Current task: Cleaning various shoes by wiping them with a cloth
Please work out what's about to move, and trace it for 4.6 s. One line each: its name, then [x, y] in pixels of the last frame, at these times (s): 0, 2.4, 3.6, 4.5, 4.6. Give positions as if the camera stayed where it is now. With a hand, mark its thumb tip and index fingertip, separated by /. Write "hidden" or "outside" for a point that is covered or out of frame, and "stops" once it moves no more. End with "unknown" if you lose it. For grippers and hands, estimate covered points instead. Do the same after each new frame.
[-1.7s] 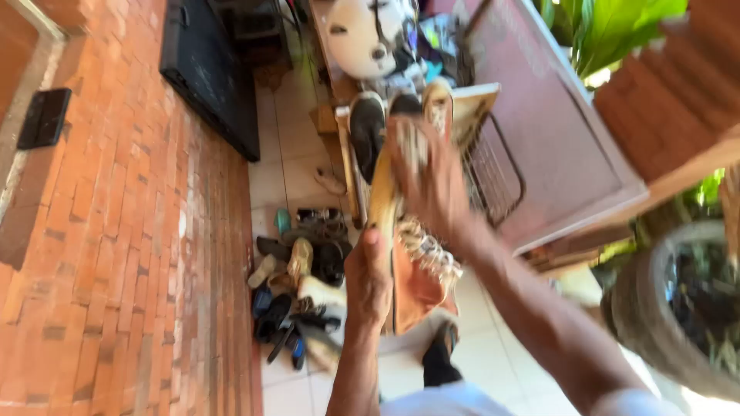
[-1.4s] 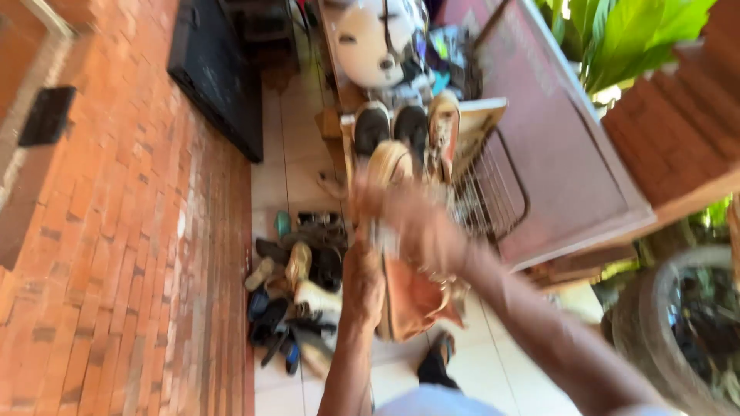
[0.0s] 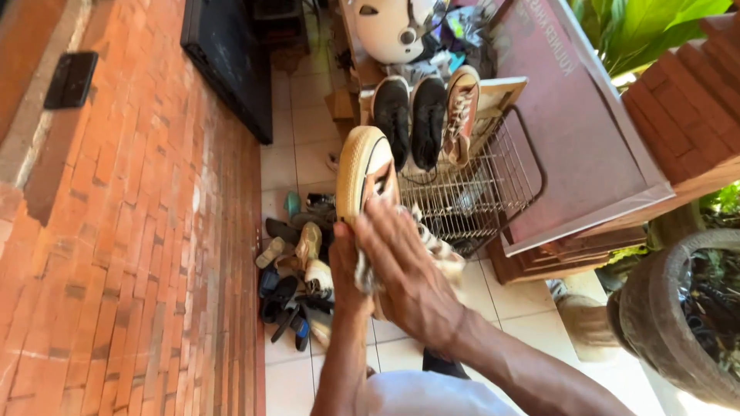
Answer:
red high-top sneaker: [372, 196] [349, 234] [359, 243] [423, 189] [415, 188]
checkered cloth: [368, 272] [387, 232] [427, 234] [416, 303] [411, 279]
left hand: [344, 231]/[384, 233] [352, 220]/[347, 215] [290, 252]/[294, 231] [410, 263]/[397, 217] [408, 267]/[370, 190]
right hand: [382, 266]/[368, 206] [364, 247]/[350, 204] [418, 258]/[399, 200] [418, 264]/[372, 263] [399, 287]/[371, 260]

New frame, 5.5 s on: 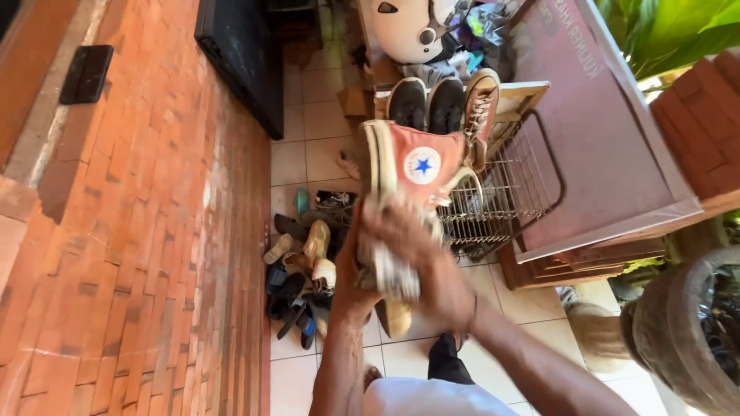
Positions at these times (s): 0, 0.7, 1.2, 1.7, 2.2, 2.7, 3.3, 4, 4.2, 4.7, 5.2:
red high-top sneaker: [407, 196] [409, 255] [400, 264] [397, 258] [356, 252] [329, 253] [316, 252] [332, 246] [331, 243] [322, 245] [366, 212]
checkered cloth: [393, 263] [398, 214] [388, 214] [452, 187] [448, 213] [404, 260] [371, 251] [367, 263] [403, 268] [433, 252] [481, 171]
left hand: [414, 288]/[380, 214] [432, 270]/[411, 226] [364, 226]/[378, 230] [369, 272]/[381, 217] [343, 252]/[358, 211] [307, 249]/[322, 227] [296, 245]/[312, 231] [286, 244]/[306, 232] [277, 245]/[296, 236] [229, 248]/[254, 224] [300, 243]/[344, 220]
right hand: [398, 247]/[376, 204] [397, 226]/[390, 187] [400, 238]/[391, 220] [480, 122]/[476, 127] [442, 221]/[420, 217] [392, 297]/[363, 253] [349, 279]/[346, 219] [357, 268]/[364, 226] [399, 292]/[380, 258] [406, 261]/[397, 248] [415, 179]/[438, 132]

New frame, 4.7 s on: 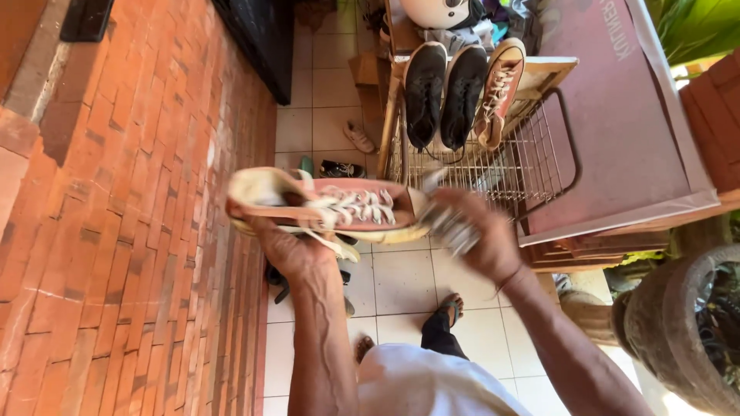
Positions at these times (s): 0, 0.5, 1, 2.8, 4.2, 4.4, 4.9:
red high-top sneaker: [333, 208] [381, 176] [404, 158] [343, 199] [367, 184] [367, 194] [377, 202]
checkered cloth: [449, 222] [511, 138] [525, 43] [363, 222] [400, 222] [423, 218] [448, 215]
left hand: [238, 202]/[263, 181] [310, 205]/[356, 185] [346, 235]/[472, 231] [300, 188]/[306, 182] [368, 193]/[374, 210] [383, 196]/[382, 211] [372, 203]/[371, 200]
right hand: [419, 230]/[411, 215] [438, 142]/[467, 93] [457, 69]/[496, 43] [376, 290]/[339, 209] [382, 251]/[388, 209] [402, 244]/[407, 218] [439, 223]/[441, 191]

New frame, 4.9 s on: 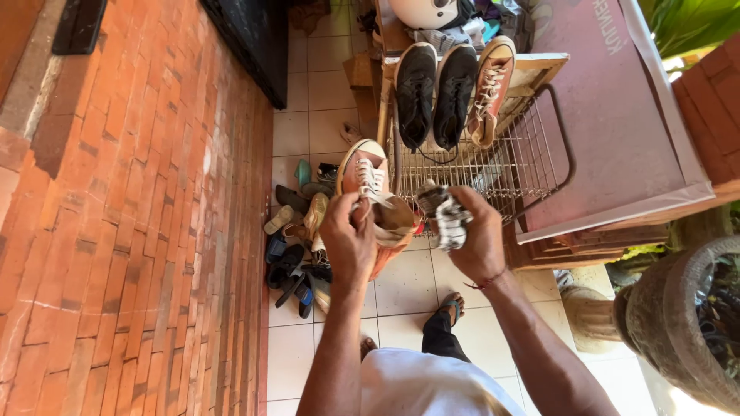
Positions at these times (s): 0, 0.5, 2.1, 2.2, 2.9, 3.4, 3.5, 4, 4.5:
red high-top sneaker: [372, 202] [361, 197] [375, 168] [374, 166] [365, 214] [395, 203] [399, 203] [427, 230] [414, 193]
checkered cloth: [444, 215] [474, 206] [376, 223] [390, 233] [445, 220] [428, 206] [430, 213] [495, 161] [401, 206]
left hand: [367, 204]/[367, 201] [355, 200]/[357, 204] [397, 188]/[387, 168] [396, 194]/[386, 169] [335, 201]/[325, 202] [384, 201]/[363, 168] [410, 214]/[406, 187] [419, 215]/[407, 208] [402, 221]/[397, 188]
right hand: [435, 223]/[436, 190] [467, 183]/[451, 193] [410, 190]/[382, 195] [396, 236]/[389, 221] [423, 210]/[418, 213] [414, 217]/[420, 165] [423, 229]/[421, 171] [491, 144]/[477, 147] [391, 222]/[392, 177]

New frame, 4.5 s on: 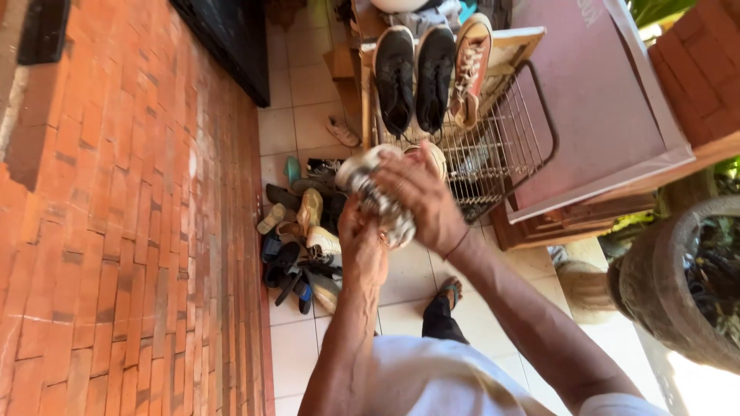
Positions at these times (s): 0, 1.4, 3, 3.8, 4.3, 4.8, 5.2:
red high-top sneaker: [393, 185] [368, 202] [376, 220] [392, 211] [387, 205] [384, 196] [444, 210]
checkered cloth: [379, 199] [405, 125] [413, 198] [445, 134] [444, 135] [471, 109] [504, 134]
left hand: [384, 214]/[377, 181] [330, 202]/[337, 192] [404, 213]/[358, 170] [372, 229]/[370, 243] [347, 211]/[345, 199] [336, 212]/[331, 198] [385, 226]/[426, 231]
right hand: [370, 215]/[368, 171] [404, 125]/[402, 125] [393, 218]/[391, 192] [456, 143]/[431, 130] [457, 146]/[440, 141] [460, 145]/[447, 133] [469, 136]/[480, 134]

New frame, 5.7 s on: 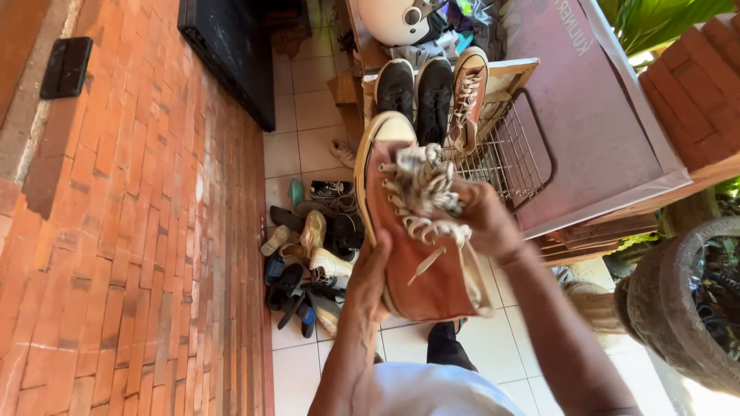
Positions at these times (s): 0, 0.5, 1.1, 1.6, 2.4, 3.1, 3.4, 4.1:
red high-top sneaker: [414, 225] [417, 213] [391, 228] [366, 214] [367, 184] [431, 139] [446, 122] [435, 127]
checkered cloth: [425, 183] [360, 239] [459, 140] [421, 199] [420, 243] [463, 197] [488, 146] [455, 124]
left hand: [395, 228]/[392, 212] [394, 266]/[378, 239] [338, 222]/[372, 240] [332, 201]/[372, 214] [343, 210]/[351, 208] [442, 173]/[419, 150] [454, 140]/[440, 124] [444, 132]/[425, 123]
right hand: [418, 210]/[418, 192] [388, 242]/[379, 235] [414, 177]/[430, 187] [394, 237]/[403, 243] [404, 259]/[415, 259] [439, 208]/[455, 184] [481, 142]/[471, 149] [455, 131]/[470, 99]

